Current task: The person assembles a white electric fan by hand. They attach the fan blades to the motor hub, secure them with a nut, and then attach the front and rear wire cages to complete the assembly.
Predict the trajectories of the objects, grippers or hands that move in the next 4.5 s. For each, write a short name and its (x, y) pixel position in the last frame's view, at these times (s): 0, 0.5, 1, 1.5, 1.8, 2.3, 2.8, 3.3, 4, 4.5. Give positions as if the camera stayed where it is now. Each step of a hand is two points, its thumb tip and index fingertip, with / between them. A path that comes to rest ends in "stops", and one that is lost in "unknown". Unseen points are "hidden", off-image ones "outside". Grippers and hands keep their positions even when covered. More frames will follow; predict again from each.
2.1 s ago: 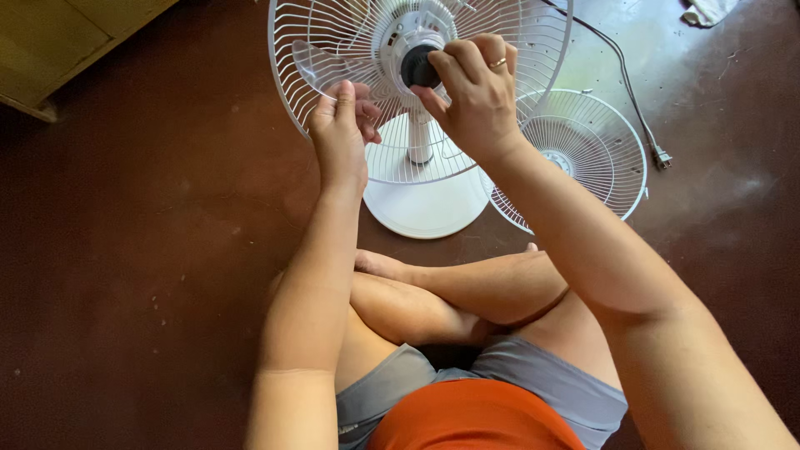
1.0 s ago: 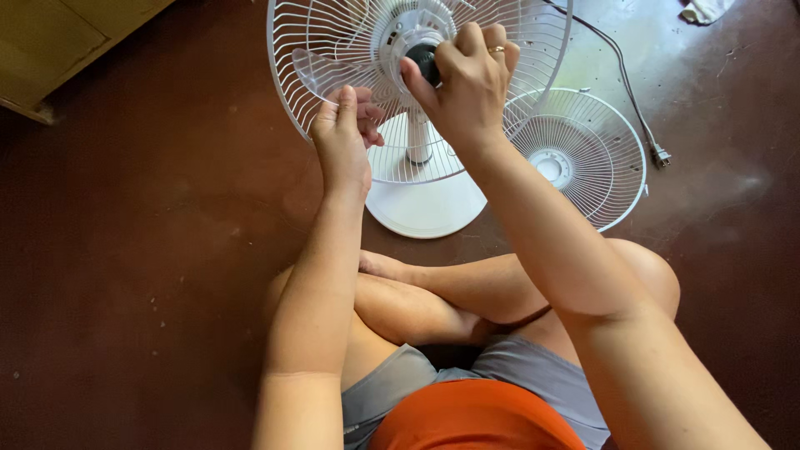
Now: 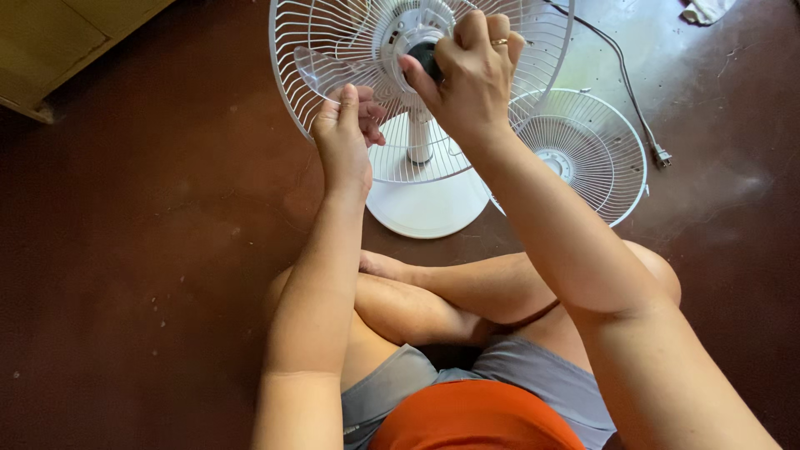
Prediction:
right hand: (404, 66)/(443, 61) (436, 96)/(427, 67) (417, 72)/(447, 64) (437, 96)/(430, 64) (422, 75)/(449, 66) (425, 96)/(429, 56) (419, 77)/(448, 70) (437, 100)/(430, 63) (417, 85)/(453, 54) (424, 87)/(441, 64)

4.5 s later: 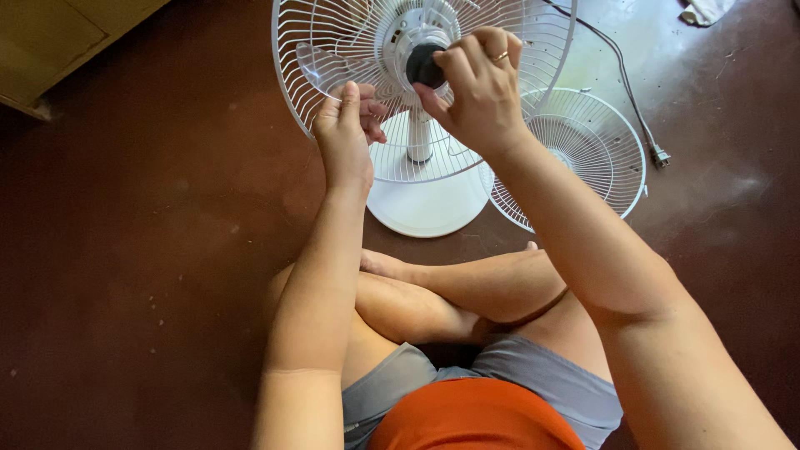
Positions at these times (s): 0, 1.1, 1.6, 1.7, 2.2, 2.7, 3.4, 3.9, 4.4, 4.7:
black blade cap: (428, 66) (425, 67) (429, 65) (431, 63) (407, 197) (441, 199) (450, 198) (458, 197) stops
right hand: (424, 86)/(441, 63) (434, 94)/(423, 62) (416, 72)/(452, 73) (414, 65)/(453, 74) (409, 211)/(421, 190) (448, 203)/(446, 194) (453, 200)/(457, 187) (514, 145)/(506, 137) (547, 54)/(540, 44) (549, 53)/(540, 44)

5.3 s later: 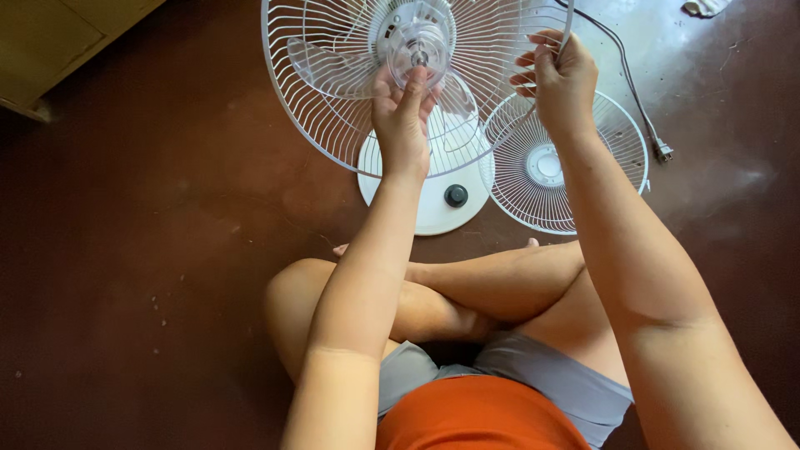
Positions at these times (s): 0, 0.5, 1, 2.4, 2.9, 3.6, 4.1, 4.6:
clear plastic fan blade: (418, 56) (415, 55) (419, 62) (269, 153) (319, 186) (328, 200) stops
left hand: (419, 72)/(403, 55) (420, 67)/(405, 46) (421, 72)/(412, 50) (257, 152)/(270, 142) (310, 185)/(316, 187) (317, 195)/(327, 196) (315, 202)/(325, 202) (314, 203)/(325, 201)

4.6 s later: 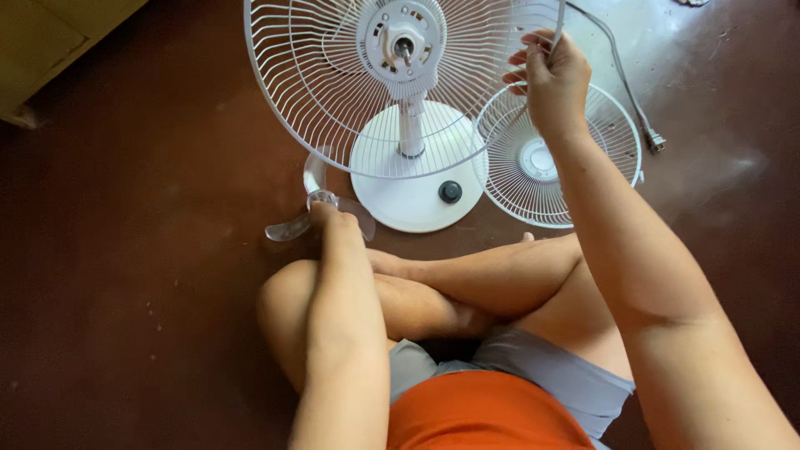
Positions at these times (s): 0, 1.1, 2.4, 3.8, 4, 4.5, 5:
left hand: (308, 206)/(319, 203) (332, 141)/(319, 116) (332, 142)/(319, 113) (280, 66)/(263, 50) (285, 66)/(285, 49) (282, 64)/(289, 56) (285, 63)/(291, 54)
right hand: (534, 44)/(526, 41) (534, 50)/(533, 38) (405, 71)/(394, 13) (399, 57)/(421, 6) (393, 51)/(417, 10) (400, 64)/outside (417, 54)/(401, 24)

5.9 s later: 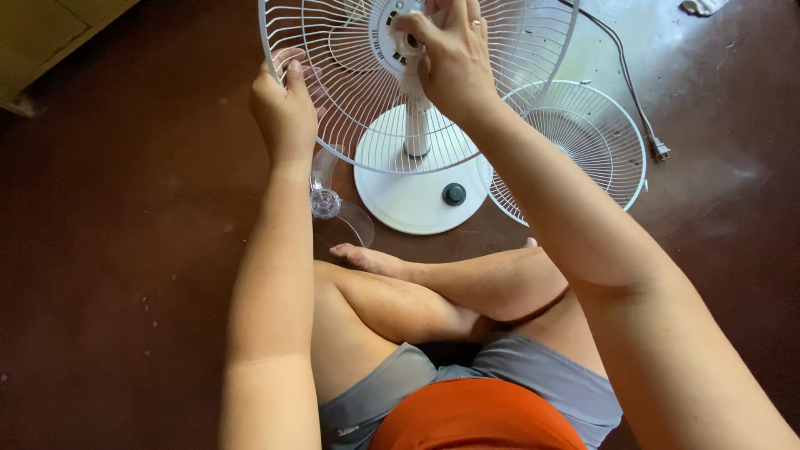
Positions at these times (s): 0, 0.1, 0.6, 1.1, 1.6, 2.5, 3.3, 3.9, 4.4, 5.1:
right hand: (427, 54)/(403, 34) (428, 54)/(400, 35) (406, 58)/(432, 13) (427, 50)/(399, 29) (413, 64)/(424, 18) (407, 56)/(422, 15) (398, 53)/(433, 15) (407, 60)/(399, 34) (397, 61)/(414, 21) (399, 58)/(442, 31)

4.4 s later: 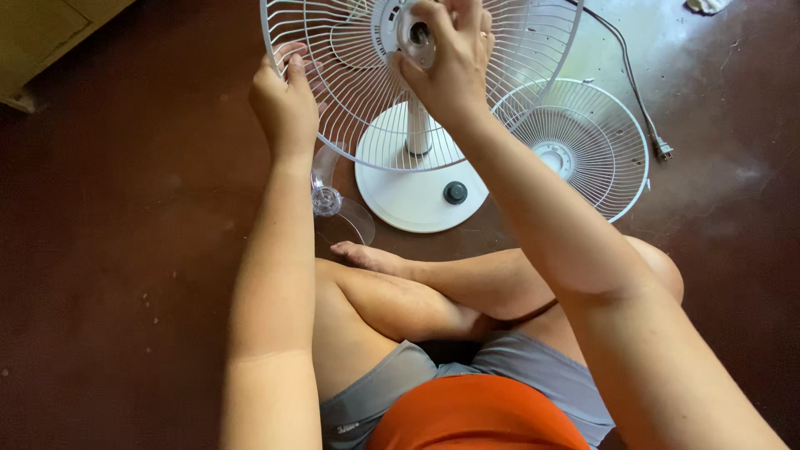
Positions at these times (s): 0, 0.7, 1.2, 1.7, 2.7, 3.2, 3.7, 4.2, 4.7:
right hand: (399, 58)/(416, 18) (401, 55)/(444, 28) (403, 54)/(412, 16) (402, 55)/(441, 8) (399, 57)/(437, 15) (415, 59)/(403, 26) (405, 64)/(438, 26) (420, 62)/(407, 24) (400, 65)/(437, 27)

